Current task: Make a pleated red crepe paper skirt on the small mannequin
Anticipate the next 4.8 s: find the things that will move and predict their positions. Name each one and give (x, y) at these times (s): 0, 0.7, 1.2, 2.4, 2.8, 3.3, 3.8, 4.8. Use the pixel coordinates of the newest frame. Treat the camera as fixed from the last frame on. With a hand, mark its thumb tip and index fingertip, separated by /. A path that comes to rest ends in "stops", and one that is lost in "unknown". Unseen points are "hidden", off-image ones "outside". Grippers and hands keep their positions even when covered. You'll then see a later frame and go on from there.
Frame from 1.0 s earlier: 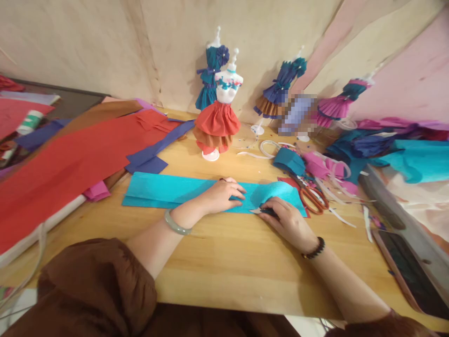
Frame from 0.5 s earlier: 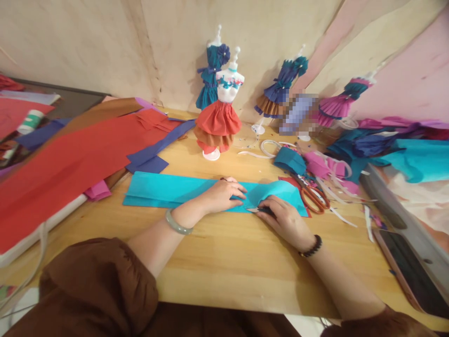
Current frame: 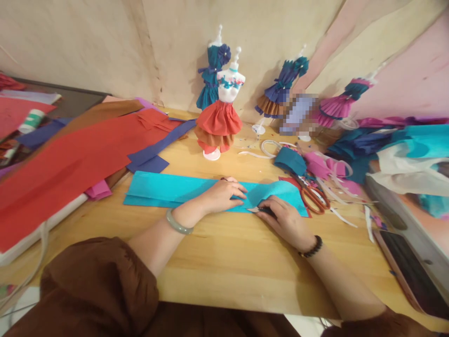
small dark-handled craft knife: (262, 210) (259, 210) (257, 210) (254, 210) (253, 210) (250, 209) (248, 208) (244, 209)
left hand: (244, 204)/(246, 203) (244, 203)/(247, 203) (244, 203)/(246, 203) (245, 201)/(247, 202) (245, 201)/(247, 201) (245, 201)/(247, 201) (249, 197)/(250, 200) (249, 191)/(246, 200)
right hand: (257, 212)/(259, 210) (254, 212)/(256, 210) (253, 212)/(254, 210) (251, 211)/(252, 209) (248, 211)/(250, 209) (245, 211)/(247, 209) (244, 210)/(245, 209) (240, 210)/(241, 210)

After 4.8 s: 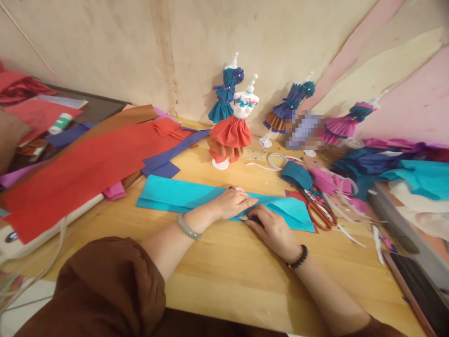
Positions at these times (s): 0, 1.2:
small dark-handled craft knife: (251, 219) (260, 226)
folded turquoise crepe paper strip: (216, 198) (235, 211)
left hand: (258, 201)/(253, 210) (225, 219)/(226, 219)
right hand: (247, 220)/(248, 220) (256, 228)/(256, 225)

